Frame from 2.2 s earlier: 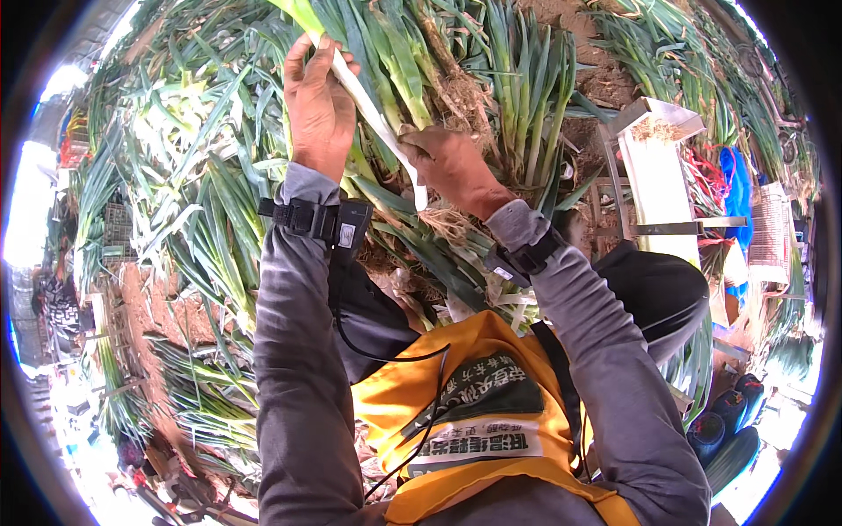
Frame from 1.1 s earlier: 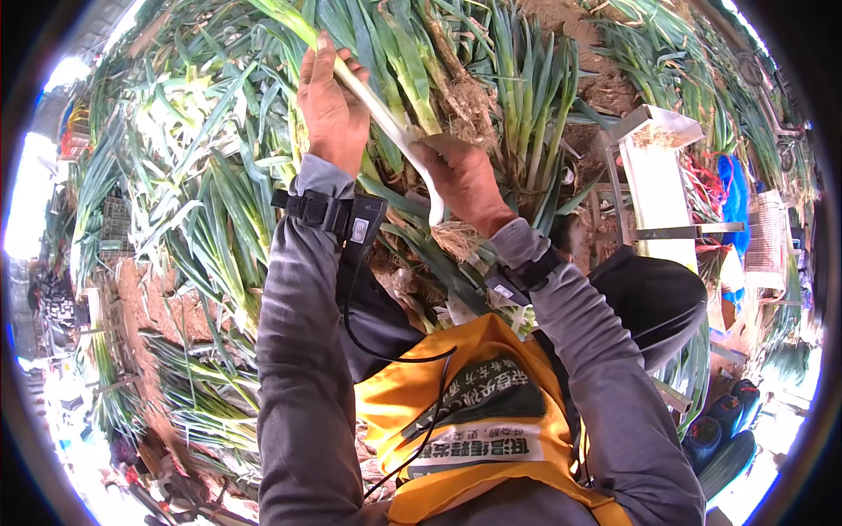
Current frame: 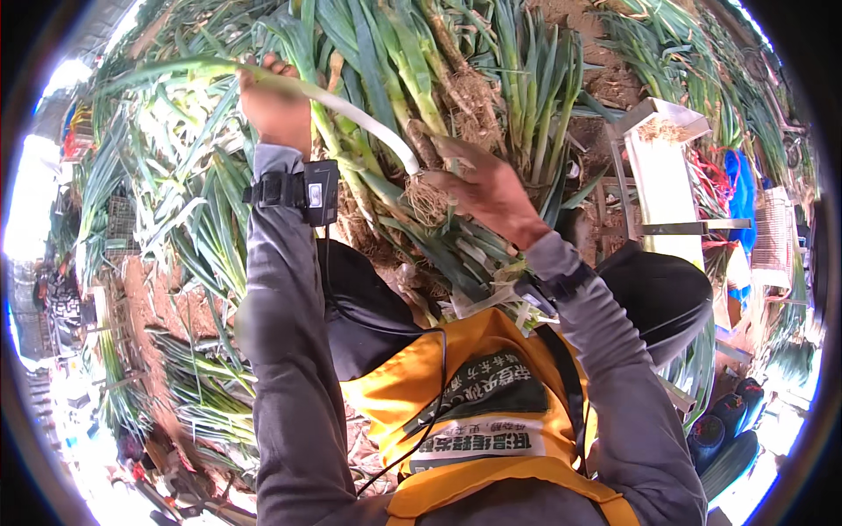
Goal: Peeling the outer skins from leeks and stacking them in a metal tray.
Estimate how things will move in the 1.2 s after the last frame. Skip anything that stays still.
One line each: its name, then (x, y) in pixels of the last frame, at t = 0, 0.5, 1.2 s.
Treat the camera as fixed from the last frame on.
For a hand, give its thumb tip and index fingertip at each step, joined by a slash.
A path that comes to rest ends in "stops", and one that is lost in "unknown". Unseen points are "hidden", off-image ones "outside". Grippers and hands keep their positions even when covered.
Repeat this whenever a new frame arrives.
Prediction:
slender leek: (296, 85) (275, 77) (251, 94)
left hand: (237, 74)/(254, 58) (241, 67)/(255, 51) (197, 105)/(210, 86)
right hand: (439, 179)/(446, 155) (474, 238)/(473, 216) (491, 233)/(489, 232)

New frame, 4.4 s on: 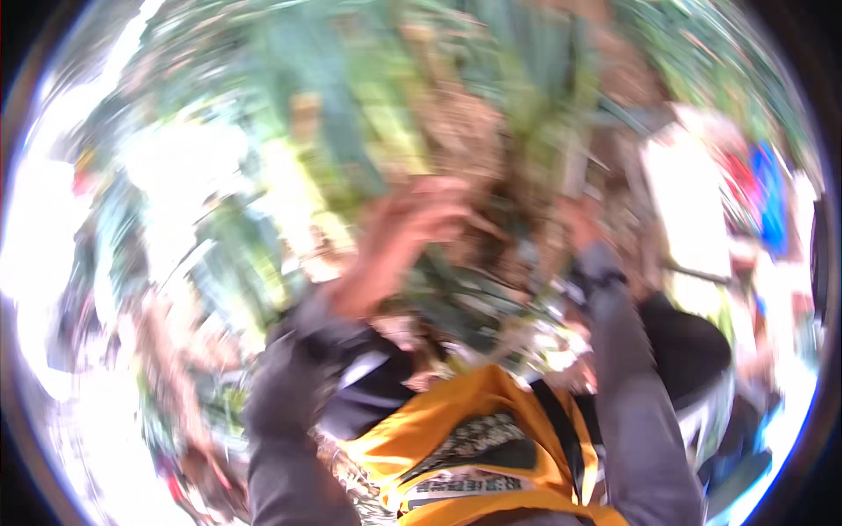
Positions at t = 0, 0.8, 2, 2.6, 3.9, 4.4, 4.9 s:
long white-stemmed leek: (576, 131) (594, 157) (490, 196) (436, 120) (718, 283) (721, 316) (713, 312)
left hand: (460, 191)/(474, 184) (414, 175)/(418, 157) (449, 241)/(465, 207) (290, 222)/(286, 189) (505, 276)/(516, 242) (515, 258)/(526, 236) (636, 226)/(639, 210)
right hand: (578, 209)/(581, 202) (554, 239)/(557, 209) (523, 221)/(526, 180) (508, 95)/(490, 83) (695, 286)/(705, 274) (706, 336)/(716, 323) (695, 320)/(698, 315)

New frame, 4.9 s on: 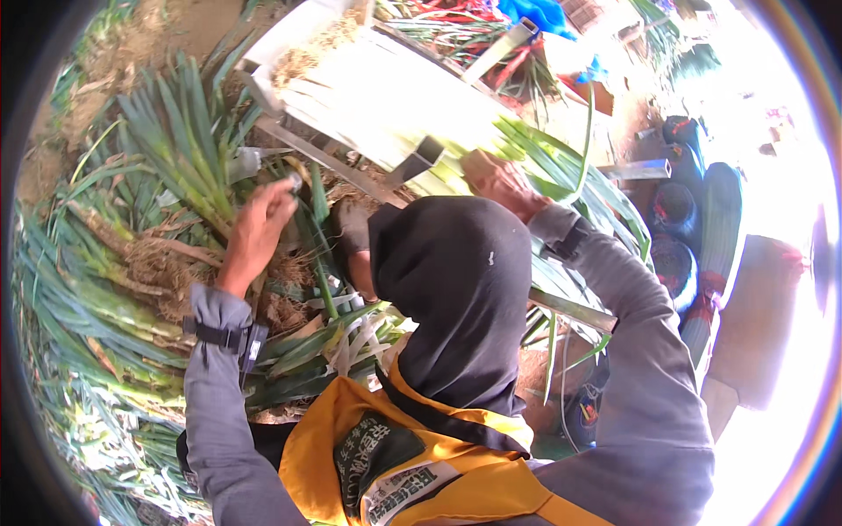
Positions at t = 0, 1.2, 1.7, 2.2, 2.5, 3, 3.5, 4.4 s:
long white-stemmed leek: (484, 155) (470, 135) hidden hidden hidden hidden hidden hidden
thick leafy leek: hidden hidden (213, 184) (213, 184) (223, 191) (149, 264) (167, 339) (123, 385)
left hand: (292, 205)/(290, 183) (390, 129)/(396, 112) (117, 298)/(119, 261) (101, 393)/(102, 370) (117, 413)/(124, 390) (128, 390)/(135, 374) (96, 356)/(107, 335) (79, 456)/(68, 429)
right hand: (472, 183)/(471, 174) (632, 251)/(627, 253) (399, 14)/(341, 19) (206, 228)/(216, 216) (247, 248)/(257, 229) (159, 350)/(167, 336) (245, 459)/(242, 431) (172, 394)/(187, 389)

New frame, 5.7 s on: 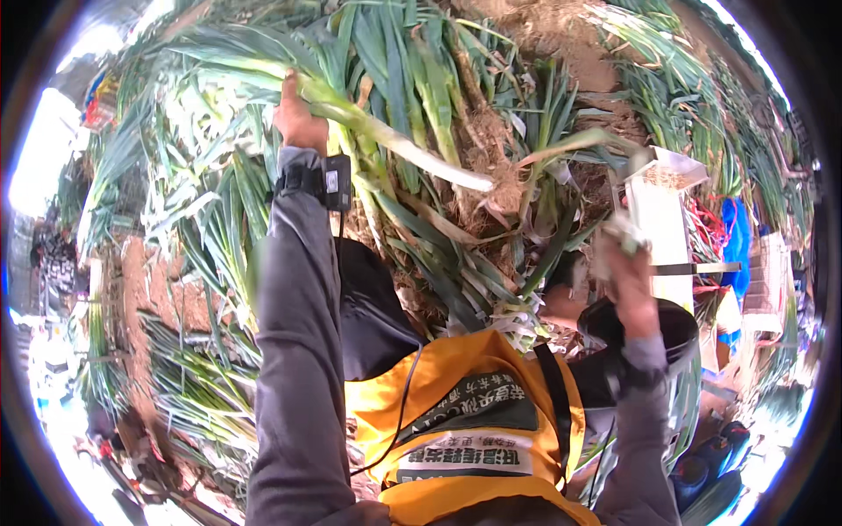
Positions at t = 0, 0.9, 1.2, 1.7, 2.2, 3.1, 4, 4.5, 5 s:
thick leafy leek: (345, 112) (418, 92) (416, 102) (435, 127) (374, 108) (366, 114) (372, 122) (327, 125) (325, 137)
left hand: (306, 75)/(305, 79) (412, 55)/(396, 47) (377, 56)/(380, 48) (391, 75)/(384, 76) (312, 86)/(307, 83) (300, 65)/(304, 64) (302, 52)/(330, 36) (256, 54)/(284, 33) (232, 115)/(233, 117)
right hand: (613, 263)/(606, 244) (452, 127)/(452, 100) (431, 99)/(438, 83) (447, 109)/(457, 100) (501, 197)/(504, 188) (486, 194)/(494, 184) (540, 267)/(545, 262) (533, 243)/(538, 231) (476, 244)/(481, 223)

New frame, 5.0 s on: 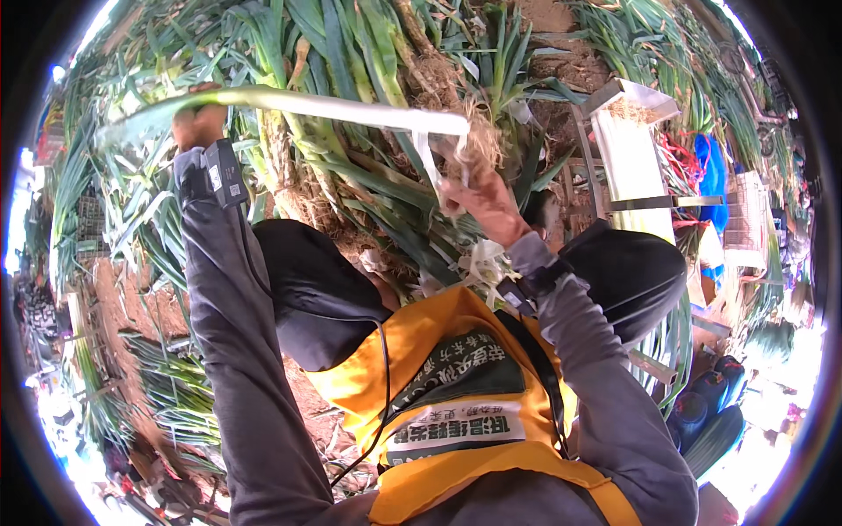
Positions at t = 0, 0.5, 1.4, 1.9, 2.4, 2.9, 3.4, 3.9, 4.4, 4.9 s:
thick leafy leek: (283, 101) (276, 110) (393, 73) (357, 73) (320, 77) (304, 92) (292, 99) (288, 73) (301, 68) (289, 55)
left hand: (186, 94)/(186, 96) (222, 95)/(214, 101) (359, 2)/outside (318, 6)/(307, 2) (252, 20)/(238, 24) (249, 58)/(235, 52) (228, 64)/(250, 54) (205, 62)/(216, 48) (238, 24)/(248, 26) (238, 24)/(251, 23)
right hand: (446, 189)/(450, 167) (493, 206)/(490, 217) (384, 49)/(410, 38) (458, 62)/(464, 75) (502, 241)/(506, 238) (434, 218)/(436, 190) (417, 201)/(423, 189) (473, 209)/(476, 184) (439, 178)/(442, 162) (517, 211)/(523, 201)

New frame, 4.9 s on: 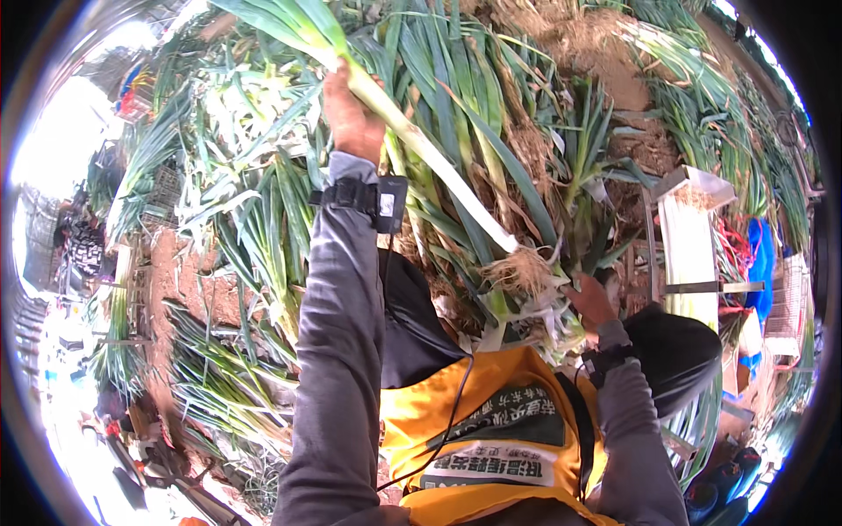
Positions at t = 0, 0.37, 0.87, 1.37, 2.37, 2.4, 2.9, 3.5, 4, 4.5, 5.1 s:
thick leafy leek: (382, 105) (436, 107) (486, 131) (416, 120) (396, 140) (400, 140) (381, 135) (408, 135) (404, 130) (393, 127) (408, 123)
left hand: (337, 64)/(347, 65) (404, 63)/(425, 65) (475, 70)/(485, 71) (352, 42)/(385, 44) (303, 67)/(340, 61) (303, 67)/(340, 62) (307, 70)/(330, 75) (325, 81)/(332, 82) (322, 73)/(339, 72) (313, 63)/(344, 54) (319, 60)/(355, 52)
right hand: (569, 278)/(575, 268) (528, 161)/(526, 149) (512, 114)/(502, 111) (571, 202)/(563, 197) (530, 284)/(525, 275) (533, 287)/(528, 277) (543, 287)/(543, 276) (540, 246)/(542, 228) (541, 252)/(543, 234) (555, 249)/(554, 246) (490, 221)/(496, 216)

